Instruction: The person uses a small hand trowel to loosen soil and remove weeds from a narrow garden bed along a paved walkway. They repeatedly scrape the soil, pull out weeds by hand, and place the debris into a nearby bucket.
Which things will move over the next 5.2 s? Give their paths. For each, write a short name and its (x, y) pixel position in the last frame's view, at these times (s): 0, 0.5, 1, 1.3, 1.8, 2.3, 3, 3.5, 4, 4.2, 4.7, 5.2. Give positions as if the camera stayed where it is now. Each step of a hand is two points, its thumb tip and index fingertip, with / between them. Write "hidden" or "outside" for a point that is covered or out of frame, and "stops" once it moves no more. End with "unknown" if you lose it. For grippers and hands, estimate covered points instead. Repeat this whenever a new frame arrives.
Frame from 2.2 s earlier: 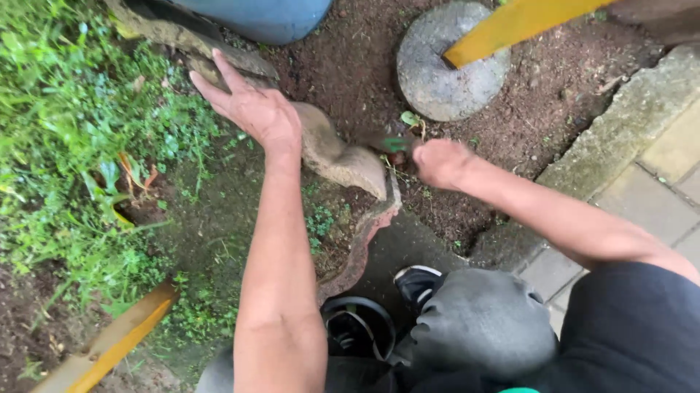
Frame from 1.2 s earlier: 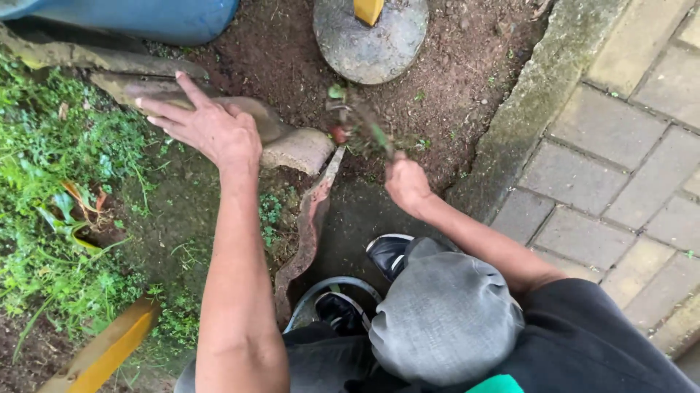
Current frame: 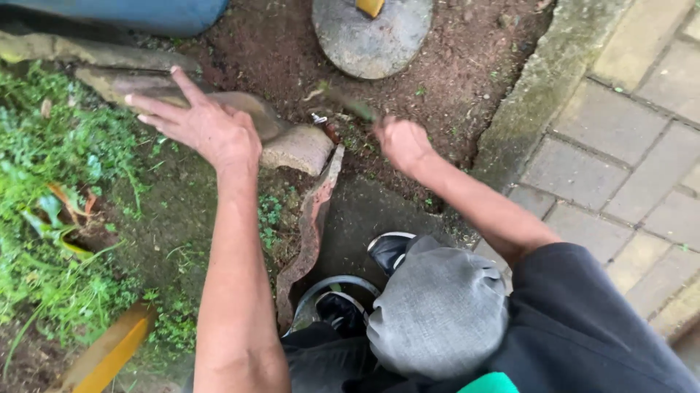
small hand trowel with green marking: (362, 110) (400, 148) (411, 167) (408, 160) (412, 196) (436, 178) (412, 194) (447, 103) stops
left hand: (216, 118)/(170, 63) (210, 110)/(135, 81) (205, 120)/(168, 72) (209, 116)/(165, 74) (197, 123)/(164, 65) (199, 116)/(168, 71) (194, 111)/(146, 74) (217, 117)/(160, 65) (226, 129)/(157, 77) (228, 121)/(162, 79) (210, 130)/(158, 73) (213, 128)/(155, 75)
right hand: (390, 124)/(397, 122) (425, 161)/(430, 168) (411, 185)/(409, 194) (409, 180)/(405, 184) (419, 212)/(416, 211) (439, 203)/(435, 207) (420, 207)/(422, 214) (413, 156)/(445, 121) (338, 157)/(286, 120) (345, 154)/(281, 129) (349, 142)/(331, 109) (351, 116)/(335, 108)

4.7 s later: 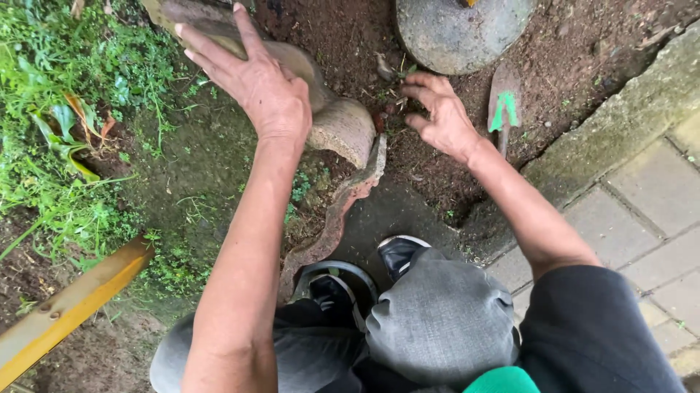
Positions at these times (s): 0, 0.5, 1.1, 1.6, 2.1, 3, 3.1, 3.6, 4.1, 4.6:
clump of weeds and leaf debris: (396, 87) (393, 80) (396, 77) (393, 82) (421, 103) (422, 87) (430, 77) hidden hidden hidden
left hand: (271, 76)/outside (276, 75)/outside (288, 79)/outside (302, 76)/(247, 5) (300, 71)/(244, 7) (284, 65)/outside (295, 66)/outside (312, 94)/(260, 37) (309, 87)/(269, 30) (289, 74)/(241, 22)
right hand: (406, 128)/(398, 87) (413, 100)/(398, 86) (408, 96)/(390, 83) (413, 89)/(392, 79) (414, 178)/(378, 118) (416, 120)/(417, 104) (414, 106)/(412, 95) unknown

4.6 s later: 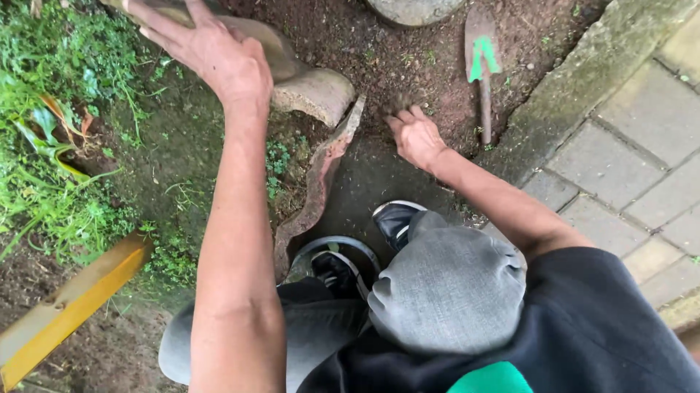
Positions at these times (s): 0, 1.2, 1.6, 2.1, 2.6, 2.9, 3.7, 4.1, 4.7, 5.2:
small hand trowel with green marking: (482, 66) (451, 72) (440, 76) (431, 60) (386, 64) (376, 52) (336, 30) (386, 71) (434, 81) (415, 129)
left hand: (227, 28)/outside (193, 9)/outside (210, 39)/outside (216, 44)/outside (216, 40)/outside (216, 40)/outside (215, 31)/outside (220, 50)/outside (204, 18)/outside (212, 27)/outside
right hand: (399, 140)/(388, 124) (450, 95)/(455, 105) (447, 87)/(461, 89) (449, 74)/(463, 73) (430, 71)/(421, 64) (405, 59)/(412, 60) (369, 49)/(367, 47) (413, 85)/(422, 82) (433, 108)/(442, 110) (422, 151)/(428, 150)

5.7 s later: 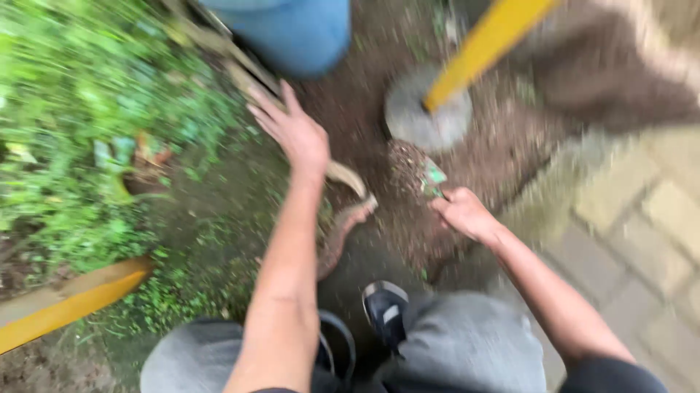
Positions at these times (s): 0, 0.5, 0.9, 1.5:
small hand trowel with green marking: (431, 177) outside (365, 51) (406, 188)
left hand: (303, 121)/(282, 81) (318, 138)/(292, 98) (315, 144)/(301, 99) (298, 132)/(295, 95)
right hand: (430, 201)/(438, 213) outside unknown

